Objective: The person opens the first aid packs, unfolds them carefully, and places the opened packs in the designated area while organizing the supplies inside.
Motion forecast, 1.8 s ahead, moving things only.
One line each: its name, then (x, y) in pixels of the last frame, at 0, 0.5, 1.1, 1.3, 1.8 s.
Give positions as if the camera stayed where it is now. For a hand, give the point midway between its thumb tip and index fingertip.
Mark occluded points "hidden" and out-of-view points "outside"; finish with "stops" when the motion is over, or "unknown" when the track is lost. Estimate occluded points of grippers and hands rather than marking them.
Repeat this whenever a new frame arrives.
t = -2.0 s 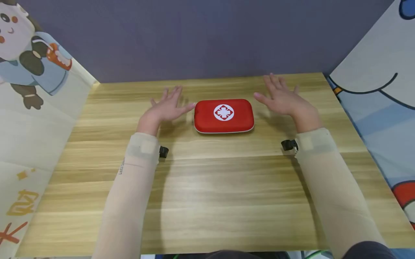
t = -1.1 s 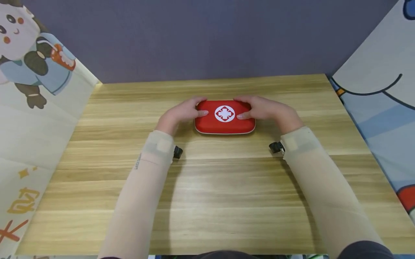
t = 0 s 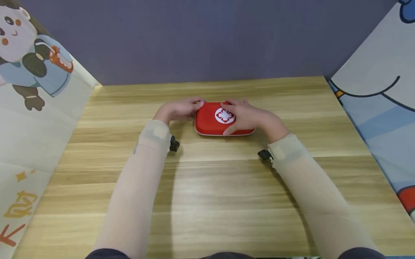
left hand: (207, 104) (202, 106) (200, 109) (197, 109) (196, 110)

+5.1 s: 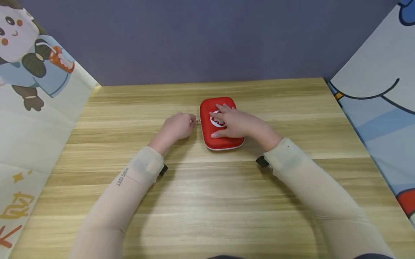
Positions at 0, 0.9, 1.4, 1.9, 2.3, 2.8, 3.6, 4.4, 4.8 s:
left hand: (196, 123) (196, 130) (198, 137) (196, 142) (197, 145) (196, 149) (202, 153) (204, 155) (189, 145)

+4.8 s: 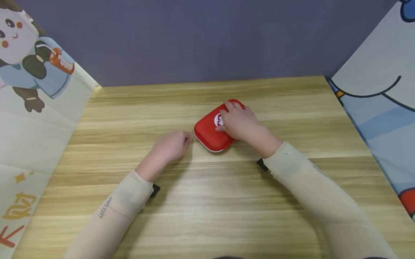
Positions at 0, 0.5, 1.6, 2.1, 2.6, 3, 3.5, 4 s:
left hand: (189, 145) (190, 132) (191, 142) (190, 146) (192, 148) (191, 151) (196, 155) (198, 156)
right hand: (220, 121) (218, 130) (216, 127) stops

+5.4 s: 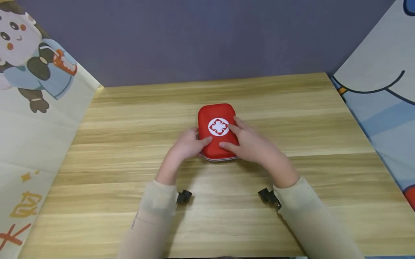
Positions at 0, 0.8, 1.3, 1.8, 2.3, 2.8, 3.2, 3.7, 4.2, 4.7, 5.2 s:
red zippered first aid case: (219, 132) (220, 129) (222, 127) (221, 124) (224, 124) (229, 121) stops
left hand: (209, 136) (204, 128) (205, 123) (205, 131) (205, 133) (197, 129) (190, 127) (196, 129) stops
right hand: (227, 135) (218, 139) (219, 136) (221, 133) (235, 126) (258, 110) (267, 119) (264, 132) (263, 135) (251, 109) (225, 109)

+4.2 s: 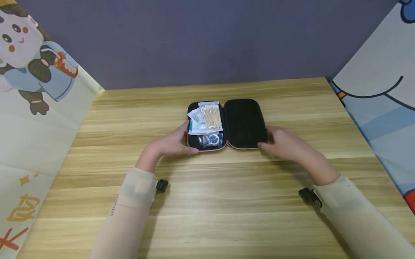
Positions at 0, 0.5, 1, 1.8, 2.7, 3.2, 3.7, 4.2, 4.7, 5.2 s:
packet of cotton swabs: (211, 116) (211, 116) (211, 116) (211, 117) (227, 105) (250, 89) (248, 119) (257, 120) (256, 120) (248, 122)
right hand: (262, 139) (250, 112) (224, 112) (216, 116) (232, 95) (258, 96) (248, 119) (261, 114) (258, 114) (251, 116)

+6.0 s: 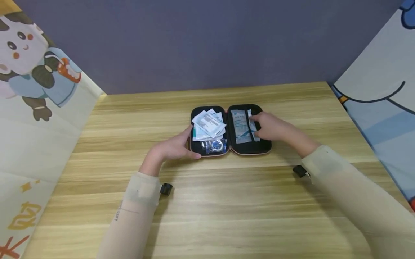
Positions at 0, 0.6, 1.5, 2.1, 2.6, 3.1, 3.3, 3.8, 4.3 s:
bunch of white and teal wipe sachets: (209, 123) (209, 123) (209, 123) (209, 123) (208, 123) (210, 123) (209, 120) (235, 100) (262, 118)
right hand: (254, 126) (255, 126) (252, 124) (244, 110) (213, 121) (215, 119) (216, 116) (247, 96) (270, 113)

